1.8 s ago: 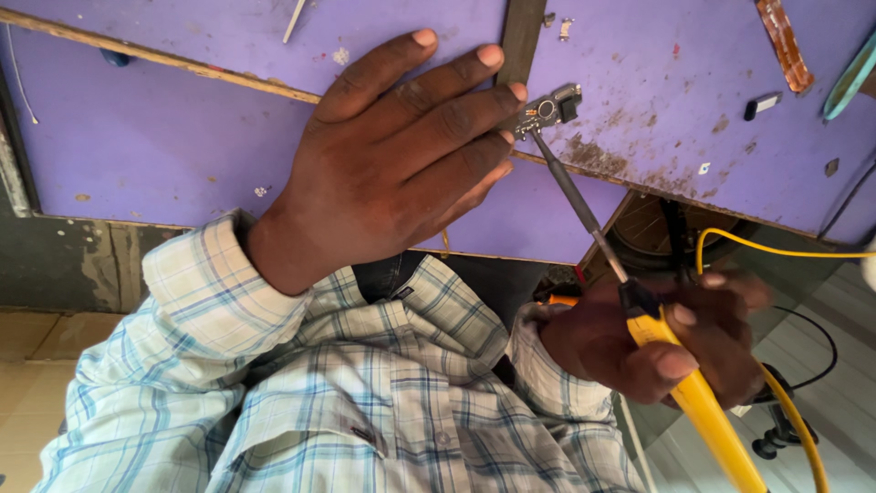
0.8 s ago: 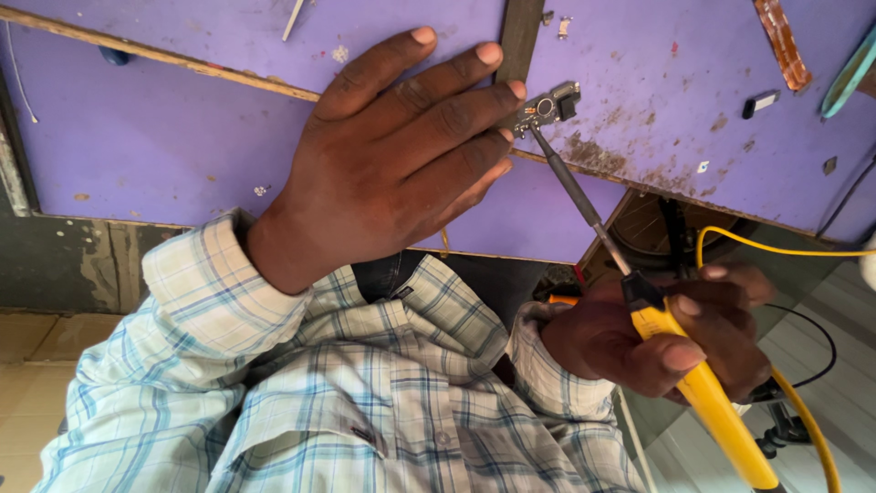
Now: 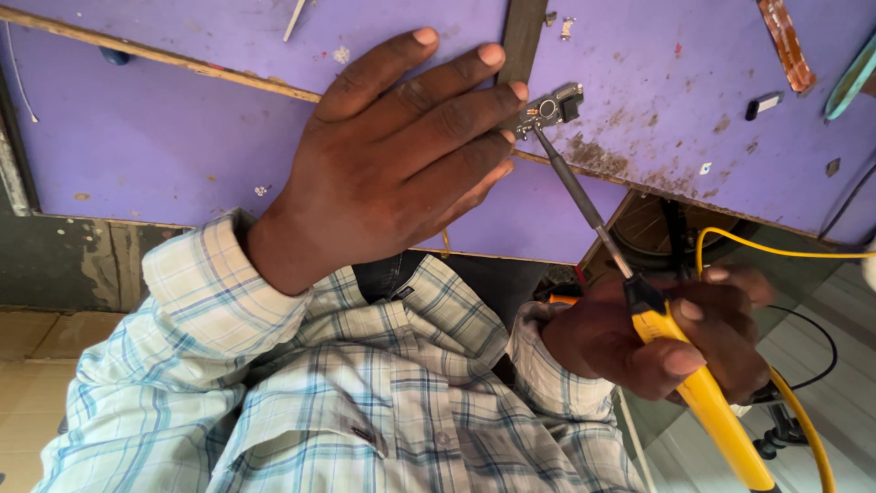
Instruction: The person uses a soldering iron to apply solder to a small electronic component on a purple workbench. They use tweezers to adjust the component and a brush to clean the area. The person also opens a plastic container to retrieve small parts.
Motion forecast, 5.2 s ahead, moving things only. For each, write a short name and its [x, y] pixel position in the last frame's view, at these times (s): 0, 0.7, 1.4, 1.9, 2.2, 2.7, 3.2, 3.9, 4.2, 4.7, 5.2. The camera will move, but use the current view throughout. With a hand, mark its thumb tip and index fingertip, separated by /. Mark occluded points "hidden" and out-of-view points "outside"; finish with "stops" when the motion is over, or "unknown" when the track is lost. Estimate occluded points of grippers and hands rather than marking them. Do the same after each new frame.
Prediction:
yellow soldering iron: [654, 323] [653, 327] [650, 324] [653, 335] [652, 327] [676, 363] [664, 345] outside outside outside outside
left hand: [461, 158]/[487, 144] [464, 156]/[485, 147] [464, 155]/[484, 147] [459, 156]/[484, 145] [459, 158]/[483, 147] [457, 156]/[485, 142] [472, 152]/[479, 147] [488, 158]/[487, 146] [490, 166]/[497, 149] [492, 170]/[501, 155] [486, 168]/[502, 143]
right hand: [693, 359]/[694, 327] [691, 359]/[688, 327] [689, 357]/[691, 323] [687, 375]/[690, 341] [690, 363]/[689, 328] [716, 401]/[703, 364] [687, 367]/[692, 347] outside outside outside [802, 181]/outside

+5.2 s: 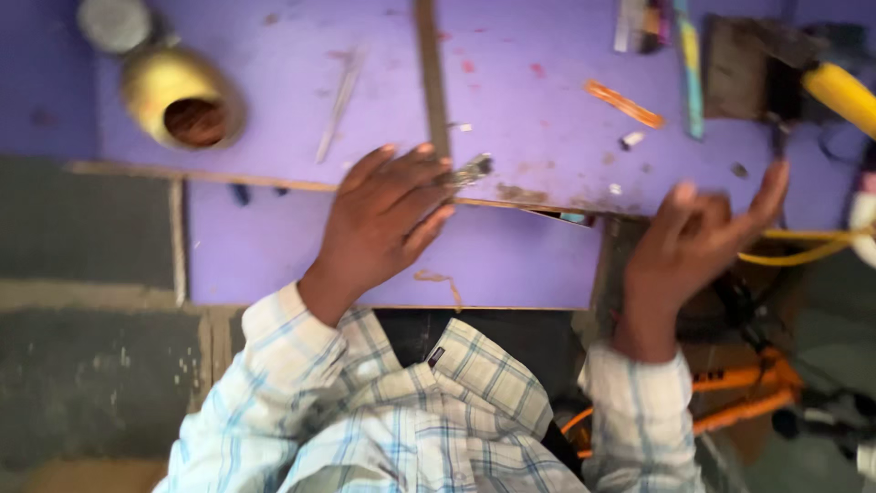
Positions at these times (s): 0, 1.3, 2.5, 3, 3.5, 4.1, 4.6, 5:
curved metal tweezers: [339, 104] [339, 104] [339, 104] [339, 104] [339, 104] [512, 290] [629, 296] [622, 224]
left hand: [448, 212]/[449, 193] [253, 154]/[122, 130] [249, 136]/[126, 132] [251, 164]/[115, 151] [365, 176]/[339, 157] [497, 341]/[481, 341] [525, 315]/[504, 303] [473, 224]/[447, 189]
right hand: [679, 188]/[768, 177] [462, 311]/[496, 276] [583, 254]/[590, 248] [644, 168]/[657, 159] [510, 280]/[514, 272] [473, 298]/[493, 280] [594, 266]/[614, 260] [602, 222]/[594, 212]

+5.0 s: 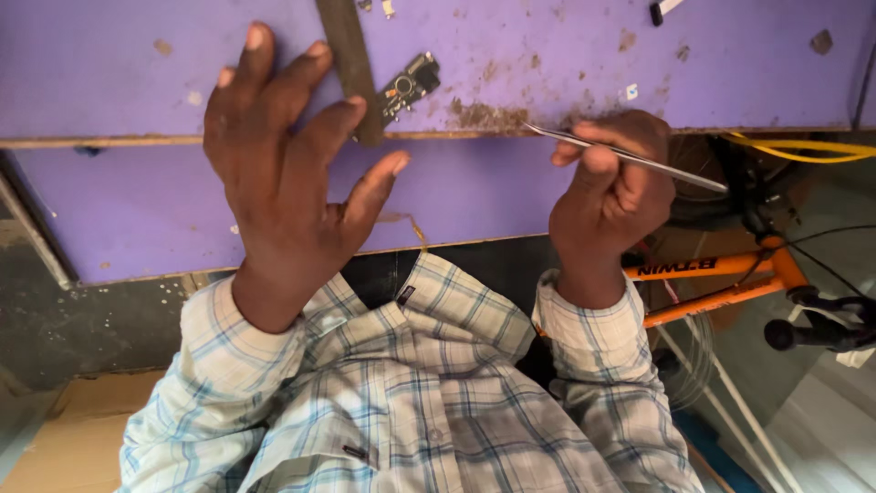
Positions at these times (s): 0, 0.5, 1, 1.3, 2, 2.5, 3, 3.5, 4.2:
curved metal tweezers: [627, 156] [608, 140] [601, 141] [600, 142] [432, 170] [428, 169] [442, 175] [474, 147] [483, 122]
left hand: [401, 161]/[350, 111] [409, 165]/[347, 107] [400, 159]/[347, 105] [397, 154]/[347, 100] [369, 141]/[349, 104] [364, 152]/[347, 100] stops
right hand: [595, 150]/[583, 124] [587, 141]/[576, 125] [582, 145]/[568, 128] [585, 147]/[570, 129] [419, 174]/[431, 156] [416, 173]/[422, 163] [428, 182]/[438, 162] [443, 140]/[457, 124] [448, 109]/[462, 112]

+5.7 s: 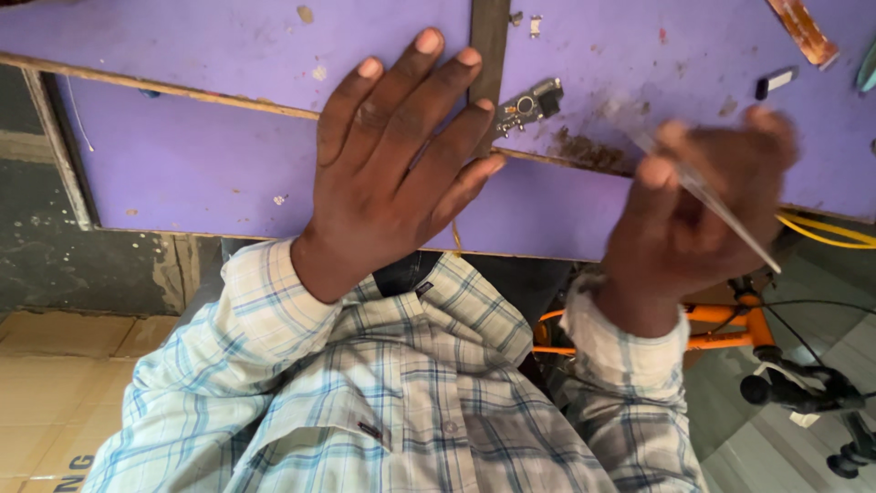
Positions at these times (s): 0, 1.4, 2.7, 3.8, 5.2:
yellow soldering iron: hidden outside [622, 186] [678, 343] [642, 321]
curved metal tweezers: [701, 192] [684, 42] stops
left hand: [478, 161]/[477, 111] [486, 164]/[473, 122] [482, 172]/[490, 147] [490, 159]/[494, 139] [478, 166]/[488, 146]
right hand: [658, 155]/[669, 133] outside [622, 215]/[646, 177] [673, 377]/[722, 342] [646, 341]/[687, 322]

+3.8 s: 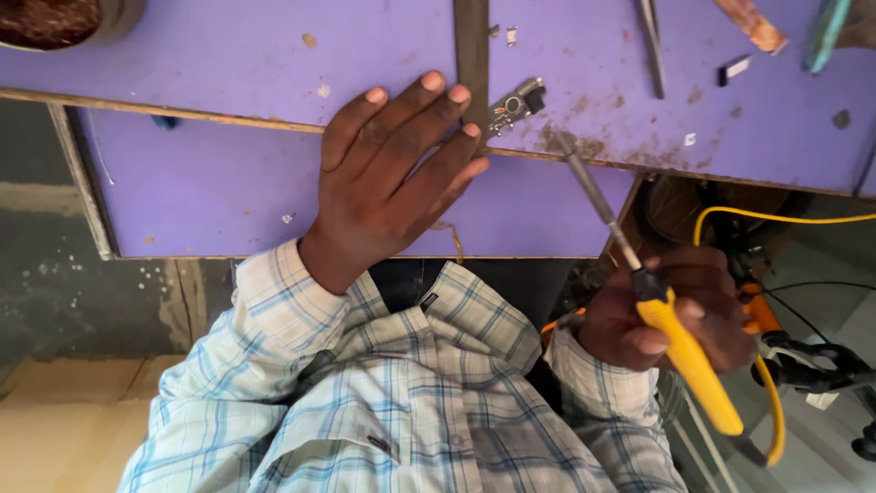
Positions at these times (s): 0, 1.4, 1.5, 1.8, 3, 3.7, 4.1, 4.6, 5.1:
yellow soldering iron: [657, 312] [619, 290] [618, 291] [620, 292] [618, 286] [609, 273] [627, 296] [633, 298] [624, 291]
right hand: [654, 344]/[698, 309] [622, 307]/[659, 287] [623, 305]/[662, 287] [623, 297]/[666, 283] [611, 285]/[652, 268] [599, 265]/[643, 250] [634, 318]/[664, 292] [642, 330]/[678, 303] [631, 316]/[662, 287]

